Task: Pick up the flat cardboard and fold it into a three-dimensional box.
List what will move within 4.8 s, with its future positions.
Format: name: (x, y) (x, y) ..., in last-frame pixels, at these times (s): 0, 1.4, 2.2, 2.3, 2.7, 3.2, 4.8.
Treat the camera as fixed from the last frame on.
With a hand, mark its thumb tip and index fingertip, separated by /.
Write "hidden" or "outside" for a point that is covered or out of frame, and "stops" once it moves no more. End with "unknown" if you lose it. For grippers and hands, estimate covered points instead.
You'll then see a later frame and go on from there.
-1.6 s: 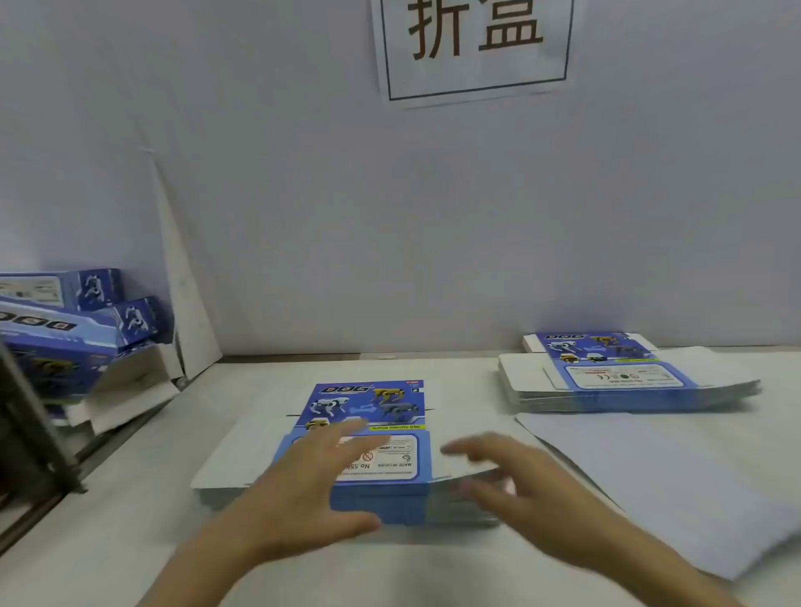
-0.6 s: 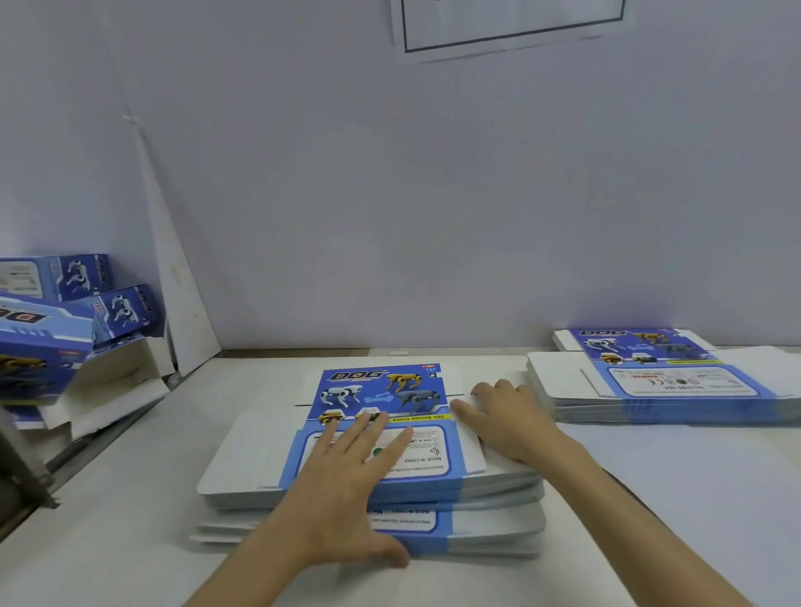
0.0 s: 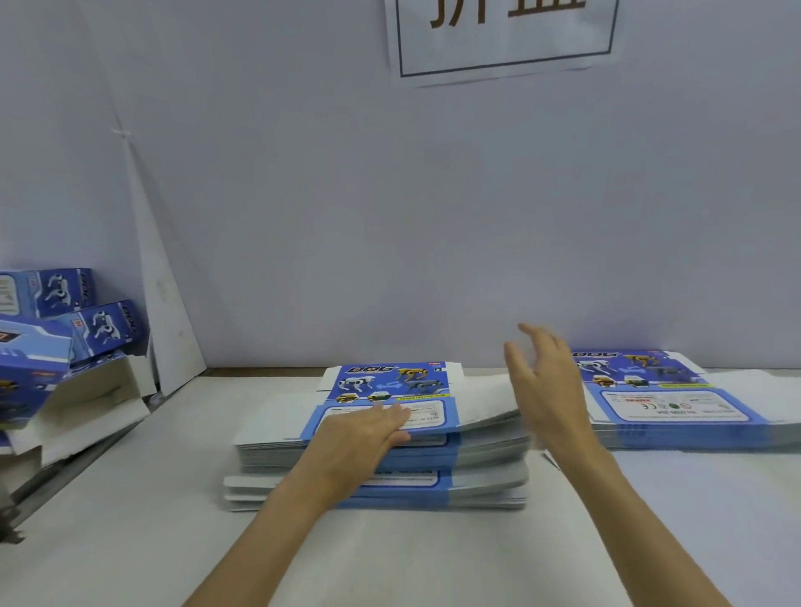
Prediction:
blue robot dog toy box: (386, 403) (441, 295) (455, 334) (465, 349) (470, 351) (475, 350) (458, 316)
left hand: (411, 417)/(415, 401) (337, 236)/(365, 272) (415, 315)/(400, 279) (422, 322)/(367, 278) (430, 355)/(382, 322) (406, 341)/(388, 308) (445, 360)/(378, 272)
right hand: (512, 342)/(520, 318) (522, 316)/(517, 303) (511, 333)/(462, 325) (506, 339)/(481, 350) (501, 354)/(491, 339) (528, 341)/(507, 329) (508, 338)/(513, 315)

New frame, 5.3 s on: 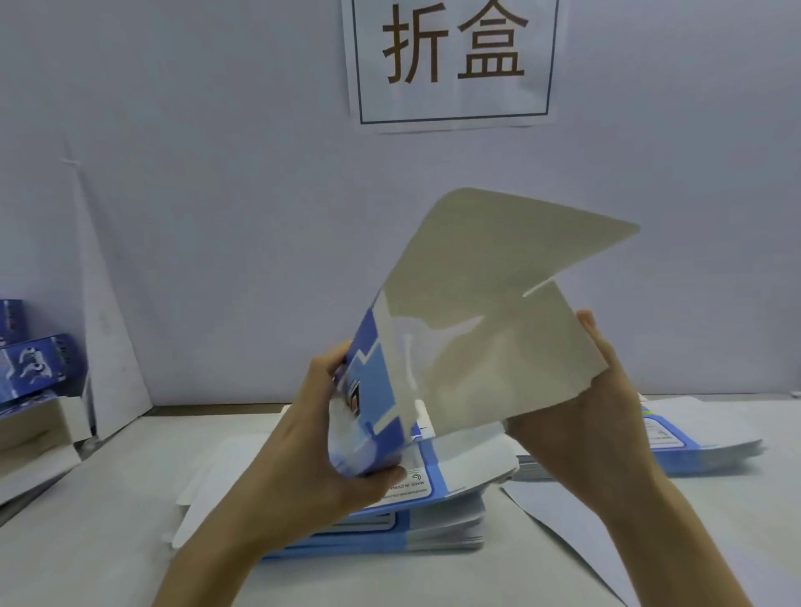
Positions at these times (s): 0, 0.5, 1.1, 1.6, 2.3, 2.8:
blue robot dog toy box: (431, 361) (460, 359) (430, 367) (425, 370) (427, 367) (422, 374)

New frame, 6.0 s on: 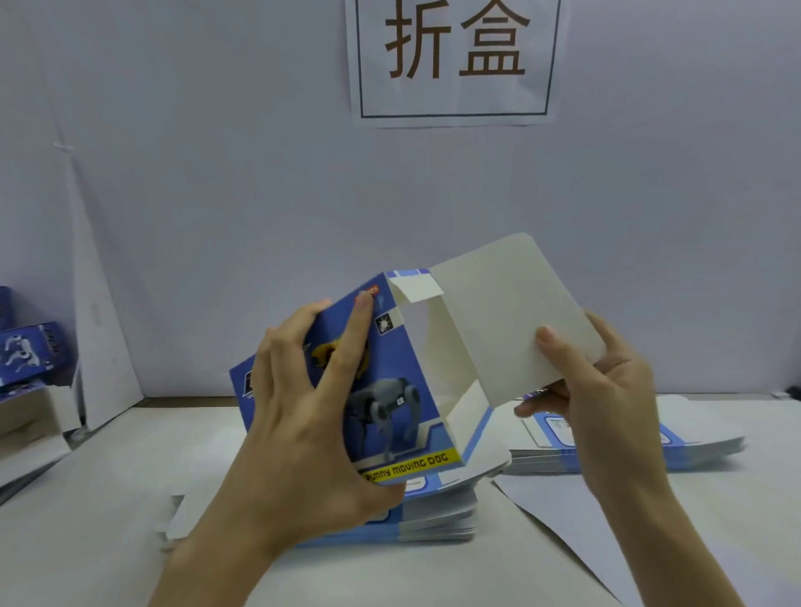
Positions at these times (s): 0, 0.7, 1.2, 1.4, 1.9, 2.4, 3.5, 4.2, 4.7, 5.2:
blue robot dog toy box: (382, 375) (365, 375) (364, 382) (363, 383) (337, 395) (332, 394) (340, 389) (400, 394) (384, 414) (366, 419)
left hand: (422, 474)/(363, 292) (408, 468)/(351, 284) (399, 466)/(359, 298) (403, 465)/(359, 300) (422, 458)/(364, 305) (420, 463)/(369, 306) (414, 467)/(382, 311) (377, 438)/(344, 344) (368, 412)/(315, 299) (351, 421)/(308, 319)
right hand: (547, 327)/(551, 307) (539, 314)/(512, 298) (523, 330)/(487, 324) (516, 333)/(483, 323) (446, 358)/(440, 302) (418, 388)/(425, 292) (424, 404)/(469, 298) (453, 375)/(472, 322) (437, 396)/(460, 311) (467, 393)/(448, 329)

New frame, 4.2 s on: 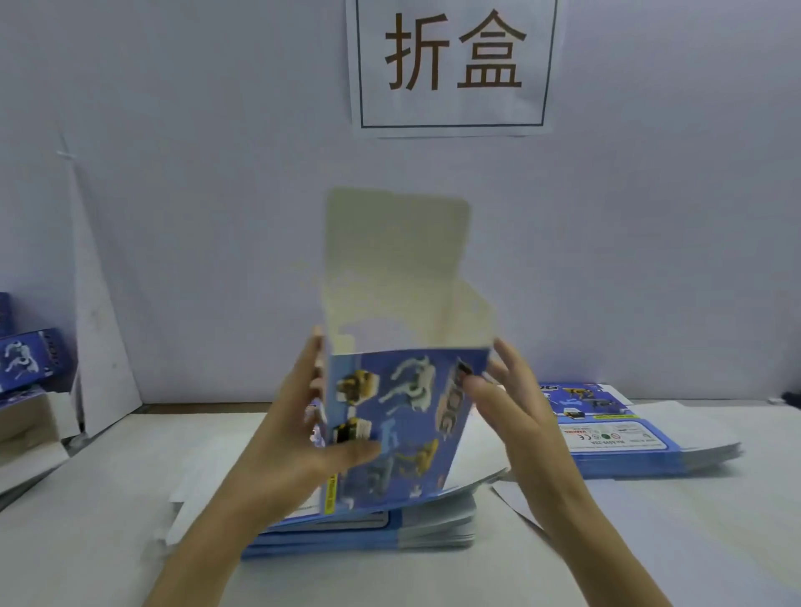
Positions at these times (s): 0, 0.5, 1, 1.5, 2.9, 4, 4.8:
blue robot dog toy box: (400, 400) (385, 421) (367, 425) (373, 429) (374, 434) (392, 433) (414, 430)
left hand: (377, 445)/(345, 351) (369, 419)/(317, 308) (352, 428)/(311, 327) (356, 435)/(315, 334) (321, 388)/(308, 338) (353, 406)/(328, 381) (377, 425)/(344, 365)
right hand: (452, 382)/(471, 330) (437, 403)/(460, 319) (466, 400)/(447, 337) (464, 391)/(462, 345) (413, 427)/(440, 347) (434, 423)/(460, 359) (438, 414)/(500, 327)

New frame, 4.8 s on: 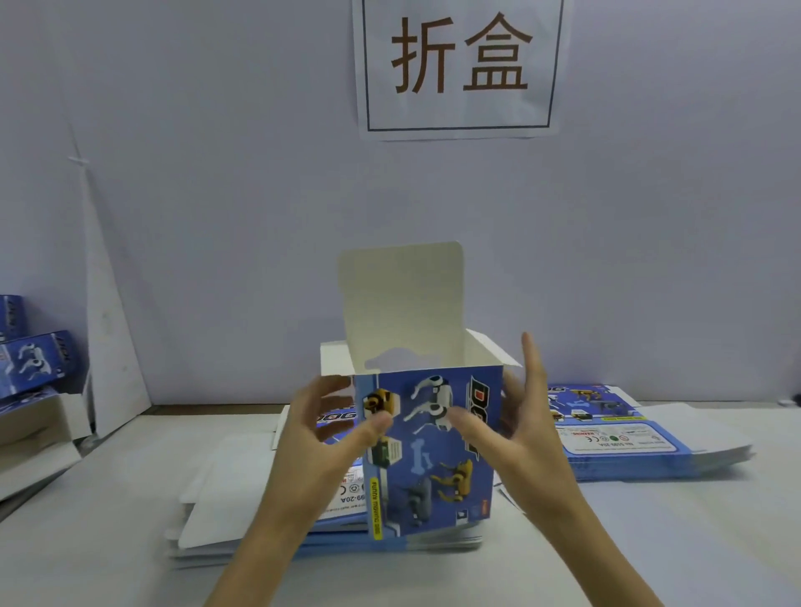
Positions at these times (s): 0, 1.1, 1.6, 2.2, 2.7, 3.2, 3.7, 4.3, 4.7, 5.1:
blue robot dog toy box: (423, 432) (417, 419) (407, 413) (421, 428) (418, 433) (406, 432) stops
left hand: (386, 426)/(352, 367) (382, 417)/(390, 427) (436, 463)/(349, 355) (405, 512)/(369, 404) (425, 509)/(373, 416) (424, 498)/(372, 415) (424, 507)/(372, 419) stops
right hand: (447, 415)/(508, 329) (440, 426)/(471, 354) (414, 447)/(463, 344) (455, 416)/(441, 405) (480, 386)/(463, 397) (488, 263)/(468, 257) (520, 371)/(517, 372) (494, 346)/(502, 342) (511, 323)/(502, 293) (486, 293)/(485, 301)

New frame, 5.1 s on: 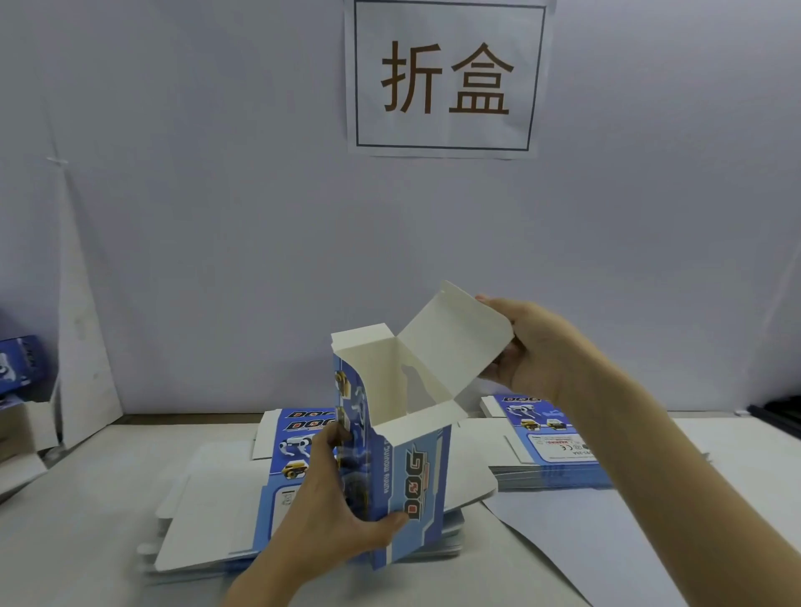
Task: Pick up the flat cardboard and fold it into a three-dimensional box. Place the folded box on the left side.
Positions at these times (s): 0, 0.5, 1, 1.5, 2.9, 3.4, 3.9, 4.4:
blue robot dog toy box: (396, 444) (390, 447) (401, 389) (421, 420) (377, 437) outside outside outside
left hand: (408, 515)/(358, 427) (413, 515)/(355, 424) (459, 479)/(336, 345) (389, 384)/(373, 431) (336, 519)/(347, 433) outside (360, 519)/(356, 458) (324, 544)/(339, 504)
right hand: (469, 307)/(467, 315) (463, 313)/(452, 318) (409, 437)/(443, 328) (474, 414)/(476, 321) (419, 427)/(450, 335) (396, 447)/(391, 388) (392, 488)/(396, 445) (420, 459)/(414, 440)

